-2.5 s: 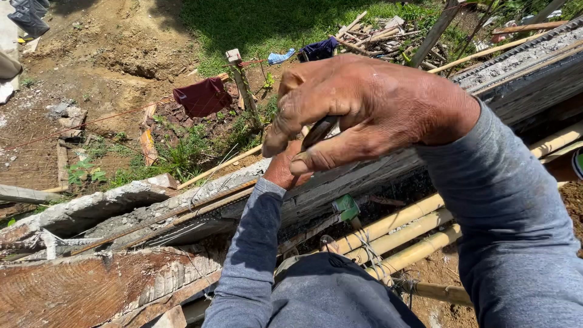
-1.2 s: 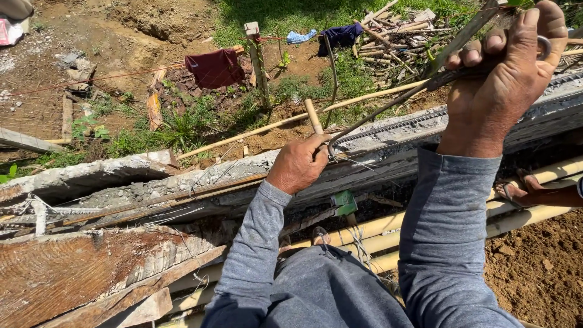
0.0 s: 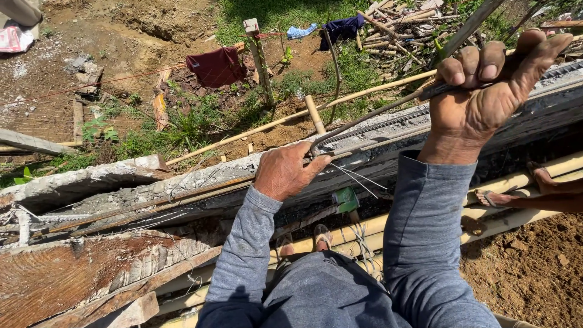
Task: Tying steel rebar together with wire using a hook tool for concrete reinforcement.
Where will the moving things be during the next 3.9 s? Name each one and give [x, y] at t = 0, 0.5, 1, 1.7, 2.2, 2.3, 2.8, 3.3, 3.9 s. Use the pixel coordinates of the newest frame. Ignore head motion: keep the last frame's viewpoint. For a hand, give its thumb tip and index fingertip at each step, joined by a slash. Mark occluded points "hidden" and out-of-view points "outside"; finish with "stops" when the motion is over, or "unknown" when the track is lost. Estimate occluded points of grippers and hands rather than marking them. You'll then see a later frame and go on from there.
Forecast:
steel hook tool with loop handle: [424, 93] [451, 147] [481, 203] [315, 239] [301, 228] [299, 232] [285, 242] [224, 234] outside
left hand: [328, 158]/[310, 156] [340, 173]/[302, 172] [339, 162]/[306, 167] [261, 221]/[258, 218] [97, 326]/[78, 326] outside [40, 310]/[32, 293] [167, 323]/[161, 281] outside/[106, 318]

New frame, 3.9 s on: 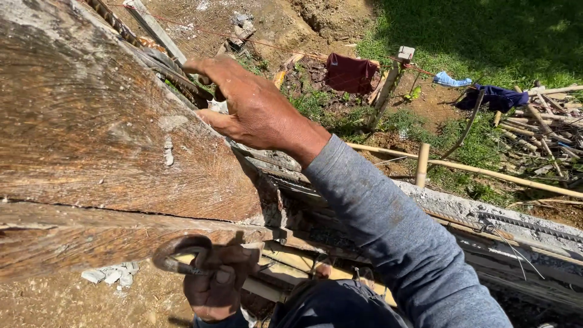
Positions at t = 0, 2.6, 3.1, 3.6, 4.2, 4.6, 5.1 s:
steel hook tool with loop handle: [189, 260] hidden hidden [172, 268] [338, 210] [338, 210] [333, 209]
bent rebar clamp: hidden [190, 36] [314, 62] [409, 181] [361, 228] [366, 226] [428, 248]
bent rebar clamp: hidden [172, 36] [298, 59] [395, 181] [346, 223] [350, 223] [352, 232]
bent rebar clamp: hidden [142, 70] [255, 51] [370, 184] [341, 226] [344, 222] [346, 230]
right hand: [198, 113]/[191, 62] [180, 108]/[189, 89] [286, 89]/[280, 75] [383, 204]/[384, 203] [356, 249]/[361, 245] [361, 247]/[361, 245] [417, 264]/[418, 257]

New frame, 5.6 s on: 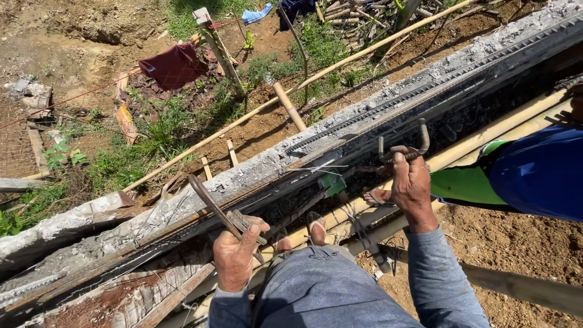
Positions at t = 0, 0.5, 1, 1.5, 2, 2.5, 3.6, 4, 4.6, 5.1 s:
steel hook tool with loop handle: [221, 215] [244, 196] [241, 199] [242, 199] [246, 197] [258, 192] [254, 201] [251, 207] [283, 216] [270, 220]
bent rebar clamp: [405, 150] [405, 118] [405, 115] [404, 127] [396, 136] [399, 117] [401, 118] [405, 116] [400, 119] [413, 121]
bent rebar clamp: [244, 223] [268, 205] [269, 206] [270, 205] [279, 211] [310, 198] [301, 195] [296, 198] [294, 210] [277, 220]
bent rebar clamp: [239, 227] [264, 210] [264, 212] [265, 212] [273, 218] [296, 203] [292, 203] [285, 206] [274, 221] [257, 230]
left hand: [254, 225]/[260, 224] [270, 205]/[278, 204] [268, 206]/[276, 206] [266, 204]/[277, 204] [271, 204]/[279, 210] [278, 189]/[289, 198] [285, 197]/[296, 196] [284, 199]/[293, 189] [305, 219]/[311, 226] [282, 226]/[287, 227]
right hand: [396, 156]/[390, 152] [395, 121]/[397, 117] [396, 119]/[398, 118] [393, 126]/[397, 121] [392, 125]/[394, 122] [391, 121]/[388, 128] [385, 121]/[389, 129] [388, 118]/[391, 123] [390, 125]/[392, 115] [396, 126]/[396, 123]

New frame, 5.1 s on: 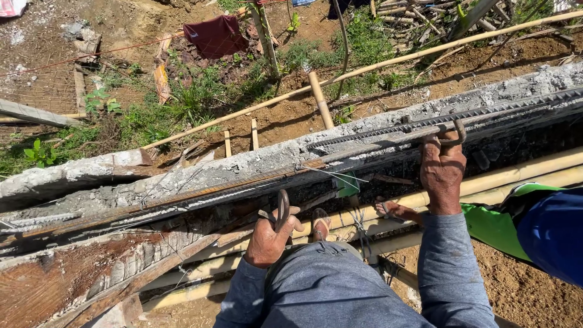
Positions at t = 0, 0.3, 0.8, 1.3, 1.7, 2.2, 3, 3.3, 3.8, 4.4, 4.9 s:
steel hook tool with loop handle: [282, 210] [274, 220] [209, 227] [202, 190] [196, 191] [187, 195] [164, 209] [172, 203] [188, 201] [211, 200] [201, 204]
bent rebar clamp: [453, 138] [424, 150] [398, 159] [416, 140] [418, 139] [383, 162] [373, 142] [343, 142] [346, 144] [368, 143] [388, 138]
bent rebar clamp: [290, 211] [265, 221] [190, 224] [186, 199] [195, 200] [207, 202] [219, 201] [215, 201] [217, 204] [226, 199] [220, 206]
bent rebar clamp: [269, 217] [253, 229] [184, 246] [181, 217] [180, 215] [189, 215] [214, 213] [214, 210] [211, 213] [201, 212] [196, 214]
left hand: [293, 218]/[298, 220] [278, 229]/[282, 220] [209, 224]/[204, 211] [208, 196]/[207, 209] [208, 195]/[211, 213] [206, 195]/[211, 221] [195, 201]/[199, 225] [201, 200]/[207, 229] [208, 200]/[225, 200] [225, 200]/[232, 199] [217, 203]/[223, 195]
right hand: [433, 140]/[433, 137] [433, 139]/[436, 135] [439, 144]/[439, 142] [441, 133]/[445, 127] [432, 135]/[431, 136] [396, 148]/[398, 145] [387, 148]/[391, 149] [380, 149]/[385, 150] [381, 147]/[388, 144] [378, 148]/[388, 147] [388, 145]/[392, 149]

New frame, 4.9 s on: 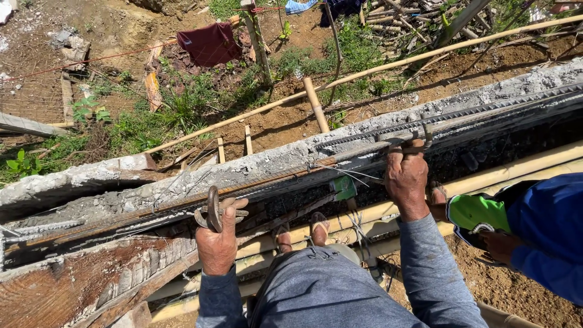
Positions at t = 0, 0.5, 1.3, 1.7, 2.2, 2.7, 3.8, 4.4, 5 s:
steel hook tool with loop handle: [214, 210] [209, 212] [196, 227] [207, 224] [198, 245] [145, 265] [193, 258] [149, 265] [154, 246]
bent rebar clamp: [422, 142] [426, 136] [421, 141] [367, 162] stops
bent rebar clamp: [233, 211] [230, 214] [215, 234] [212, 241] [220, 266] [151, 238] outside outside outside
bent rebar clamp: [210, 220] [206, 222] [223, 239] [228, 242] [228, 265] [193, 278] [210, 257] [184, 271] [176, 247]
left hand: [231, 208]/[235, 200] [228, 211]/[231, 201] [217, 224]/[230, 217] [224, 228]/[236, 221] [213, 250]/[227, 223] [164, 266]/[185, 248] [204, 258]/[220, 277] [174, 263]/[194, 266] [149, 255]/[177, 241]
right hand: [397, 148]/[400, 152] [405, 145]/[414, 133] [410, 148]/[419, 146] [433, 154]/[447, 150] [268, 256]/[263, 237] [205, 238]/[206, 235] outside [109, 240]/[116, 235] [215, 274]/[220, 265]

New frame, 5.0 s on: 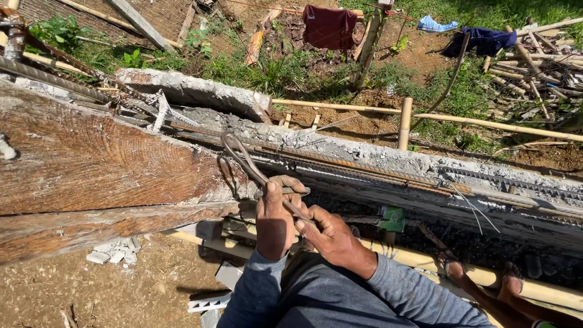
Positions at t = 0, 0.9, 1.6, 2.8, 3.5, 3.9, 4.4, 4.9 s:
steel hook tool with loop handle: [264, 180] [336, 170] [336, 184] [355, 191] [315, 214] [291, 211] [276, 242] [265, 233]
bent rebar clamp: [290, 190] [281, 243] [241, 232] [245, 236] [264, 221] [266, 222] [261, 230] hidden
left hand: [268, 185]/[291, 186] [277, 248]/[271, 239] [247, 232]/[240, 217] [243, 246]/[219, 232] [264, 233]/[256, 226] [268, 235]/[258, 225] [272, 236]/[262, 230] [265, 239]/[264, 231]
right hand: [298, 232]/[299, 225] [362, 199]/[366, 207] [359, 208]/[363, 215] [374, 210]/[381, 213] [320, 224]/[320, 225] [286, 223]/[281, 208] [286, 243]/[277, 235] [273, 237]/[263, 229]

